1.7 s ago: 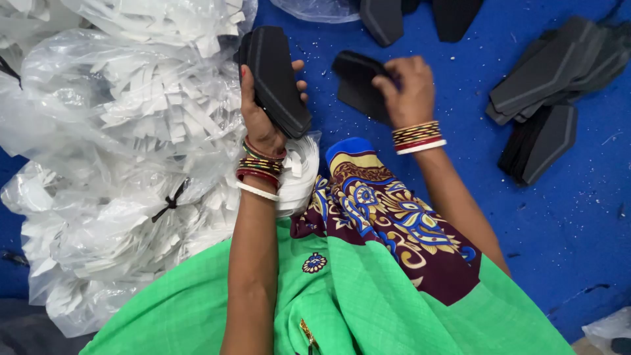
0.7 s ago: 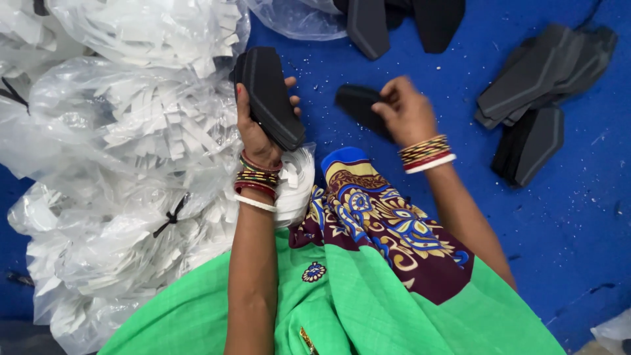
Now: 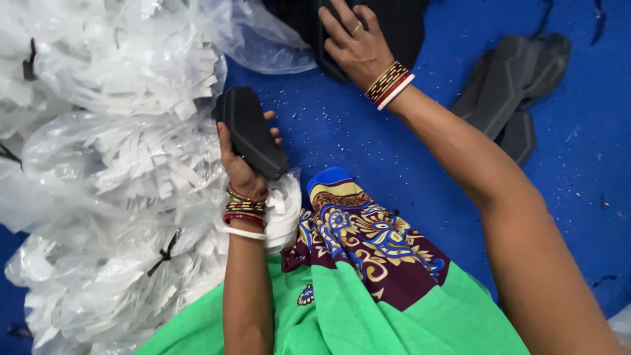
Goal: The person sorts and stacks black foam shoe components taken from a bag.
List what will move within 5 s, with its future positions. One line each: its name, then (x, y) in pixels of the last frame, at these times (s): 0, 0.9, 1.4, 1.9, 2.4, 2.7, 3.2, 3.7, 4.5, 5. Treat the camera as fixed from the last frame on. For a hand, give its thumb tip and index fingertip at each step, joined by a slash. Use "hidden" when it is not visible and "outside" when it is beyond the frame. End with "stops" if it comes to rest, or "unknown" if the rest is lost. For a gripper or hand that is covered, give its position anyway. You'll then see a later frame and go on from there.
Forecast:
black foam shoe piece: (333, 44) (498, 81) hidden hidden hidden hidden hidden hidden hidden hidden
black foam shoe piece: (405, 30) (405, 30) (429, 64) (411, 91) (475, 59) stops
black foam shoe piece: hidden hidden hidden hidden hidden hidden (387, 56) (415, 55) (417, 42) (420, 73)
right hand: (336, 46)/(333, 40) (412, 65)/(452, 35) (455, 72)/(450, 47) (423, 83)/(434, 57) (386, 42)/outside (379, 27)/(381, 6) (384, 77)/(409, 47) (425, 63)/(429, 58) (420, 59)/(431, 39) (445, 92)/(428, 67)

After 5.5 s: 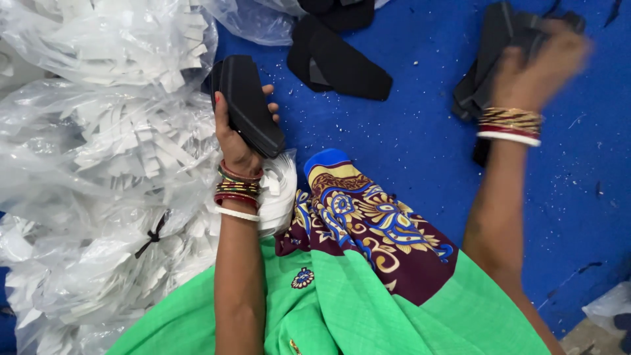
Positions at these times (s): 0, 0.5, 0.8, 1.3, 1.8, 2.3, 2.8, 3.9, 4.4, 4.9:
black foam shoe piece: (521, 51) (509, 71) (509, 71) (509, 71) (509, 71) hidden hidden hidden hidden hidden
black foam shoe piece: (348, 64) (326, 62) (324, 62) (332, 59) (335, 57) (511, 37) (523, 61) hidden hidden hidden
black foam shoe piece: (318, 72) (318, 72) (318, 72) (318, 72) (318, 72) (318, 72) (336, 70) (504, 59) (504, 59) hidden
black foam shoe piece: (299, 56) (299, 56) (299, 56) (299, 56) (299, 56) (299, 56) (299, 56) (305, 59) (315, 75) (502, 35)
right hand: (511, 47)/(547, 26) (340, 95)/(352, 47) (343, 82)/(347, 53) (340, 92)/(342, 61) (340, 77)/(342, 57) (531, 53)/(558, 21) (363, 85)/(373, 69) (316, 75)/(340, 45) (324, 94)/(340, 73) (478, 51)/(540, 14)

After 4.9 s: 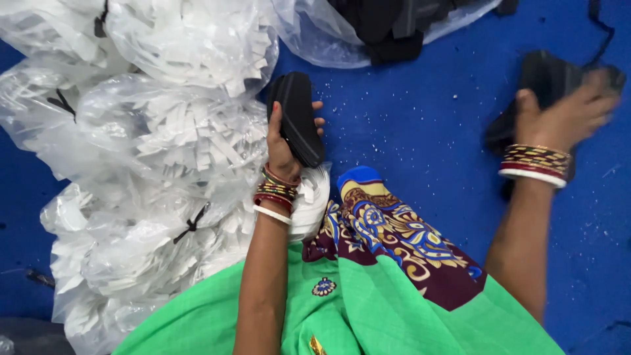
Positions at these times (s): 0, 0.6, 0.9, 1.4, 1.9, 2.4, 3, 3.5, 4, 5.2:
black foam shoe piece: (550, 87) (550, 106) (550, 106) (550, 106) (550, 106) (550, 106) (550, 106) hidden hidden hidden
bunch of loose black foam pieces: (394, 15) outside (401, 1) (403, 63) stops
few striped black foam pieces: hidden hidden hidden (394, 31) (388, 33) (428, 77) (416, 89) (453, 68) (410, 71) (303, 109)
left hand: (272, 104)/(308, 95) (275, 100)/(311, 95) (273, 100)/(311, 97) (259, 96)/(297, 83) (261, 101)/(298, 89) (264, 100)/(301, 89) (265, 101)/(302, 90) (276, 100)/(314, 93) (271, 104)/(312, 95) (274, 97)/(315, 87)
right hand: (518, 99)/(580, 74) (345, 5)/outside unknown

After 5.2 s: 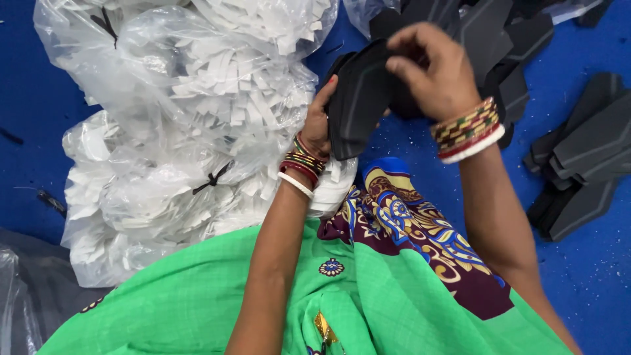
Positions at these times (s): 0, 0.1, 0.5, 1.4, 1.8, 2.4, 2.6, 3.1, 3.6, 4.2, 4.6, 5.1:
stack of black foam pieces: (347, 106) (349, 109) (364, 118) (361, 106) (362, 105) (356, 101) (348, 93) (347, 88) (352, 89) (348, 87) (360, 98) (373, 123)
black foam shoe piece: (485, 35) (485, 35) (485, 35) (403, 83) (367, 104) hidden hidden hidden hidden hidden hidden hidden
black foam shoe piece: hidden hidden (460, 80) (471, 78) (476, 76) (361, 99) (353, 91) hidden hidden hidden hidden hidden
black foam shoe piece: (407, 72) (407, 72) (407, 72) (407, 72) (407, 72) (407, 72) (407, 72) (407, 72) (407, 72) (400, 74) (367, 93) hidden
left hand: (331, 74)/(374, 74) (331, 74)/(378, 78) (365, 115)/(382, 112) (352, 93)/(387, 93) (346, 87)/(382, 88) (337, 87)/(377, 88) (338, 85)/(362, 79) (345, 85)/(367, 83) (345, 92)/(361, 86) (336, 82)/(364, 77) (344, 92)/(367, 92) (380, 125)/(385, 102)
right hand: (390, 63)/(393, 39) (387, 58)/(386, 31) (355, 77)/(364, 61) (437, 65)/(453, 44) (470, 65)/(516, 43) (401, 64)/(412, 44) (417, 84)/(436, 73) (395, 68)/(400, 61) (383, 80)/(389, 74) (415, 80)/(425, 74) (393, 106)/(385, 97) (376, 75)/(368, 65)

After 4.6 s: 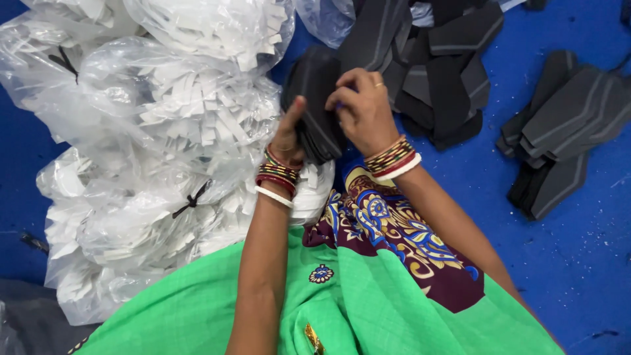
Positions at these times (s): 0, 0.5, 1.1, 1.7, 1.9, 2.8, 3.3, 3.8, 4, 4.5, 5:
stack of black foam pieces: (314, 105) (330, 127) (340, 133) (315, 104) (311, 106) (304, 112) (305, 105) (305, 106) (311, 104) (307, 101) (290, 107)
black foam shoe piece: (564, 110) (564, 110) (564, 110) (577, 104) (591, 94) (325, 101) (343, 93) (352, 95) (358, 98) (590, 122) (551, 115)
black foam shoe piece: hidden hidden hidden hidden hidden hidden hidden hidden hidden (380, 39) (355, 44)
left hand: (298, 100)/(323, 96) (337, 128)/(341, 104) (339, 134)/(357, 127) (307, 101)/(335, 82) (305, 103)/(332, 86) (307, 103)/(320, 99) (293, 99)/(303, 100) (291, 100)/(303, 100) (295, 100)/(310, 99) (295, 99)/(321, 80) (277, 97)/(307, 88)
right hand: (344, 109)/(335, 101) (322, 81)/(314, 72) (327, 92)/(330, 83) (562, 114)/(596, 106) (588, 104)/(611, 97) (339, 88)/(347, 73) (360, 86)/(367, 69) (368, 90)/(375, 71) (373, 95)/(380, 75) (589, 128)/(626, 119) (368, 46)/(349, 27)

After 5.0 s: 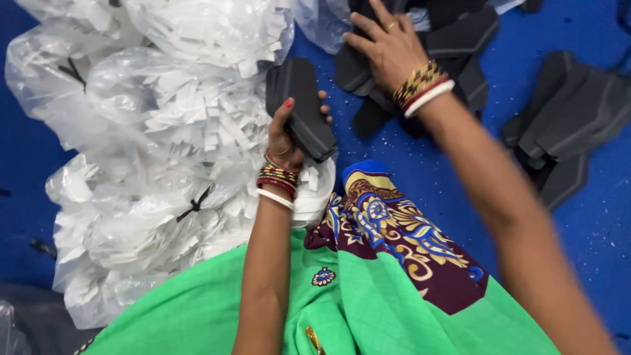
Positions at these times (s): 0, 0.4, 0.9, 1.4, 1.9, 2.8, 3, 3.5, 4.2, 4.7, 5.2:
stack of black foam pieces: (300, 108) (298, 107) (302, 103) (301, 100) (309, 89) (301, 96) (303, 93) (302, 97) (300, 95) (300, 96) (309, 100)
black foam shoe piece: (363, 44) (380, 41) (317, 76) (338, 81) outside hidden hidden hidden hidden hidden hidden
black foam shoe piece: hidden hidden hidden hidden (383, 25) (373, 21) (375, 33) (365, 4) hidden hidden hidden
black foam shoe piece: hidden hidden hidden hidden hidden hidden hidden hidden (377, 44) (418, 34) (314, 97)
left hand: (287, 99)/(316, 89) (290, 96)/(319, 90) (295, 94)/(320, 82) (298, 102)/(325, 89) (310, 108)/(328, 88) (306, 98)/(324, 83) (310, 99)/(327, 84) (309, 98)/(323, 83) (311, 99)/(321, 83) (310, 102)/(318, 81) (301, 103)/(328, 89)
right hand: (376, 47)/(357, 29) (388, 51)/(390, 38) (334, 79)/(337, 58) (357, 85)/(363, 71) (318, 138)/(342, 81) (391, 23)/(386, 7) (393, 38)/(376, 21) (375, 27)/(368, 21) (381, 69)/(369, 65) (405, 41)/outside (364, 93)/(373, 55)

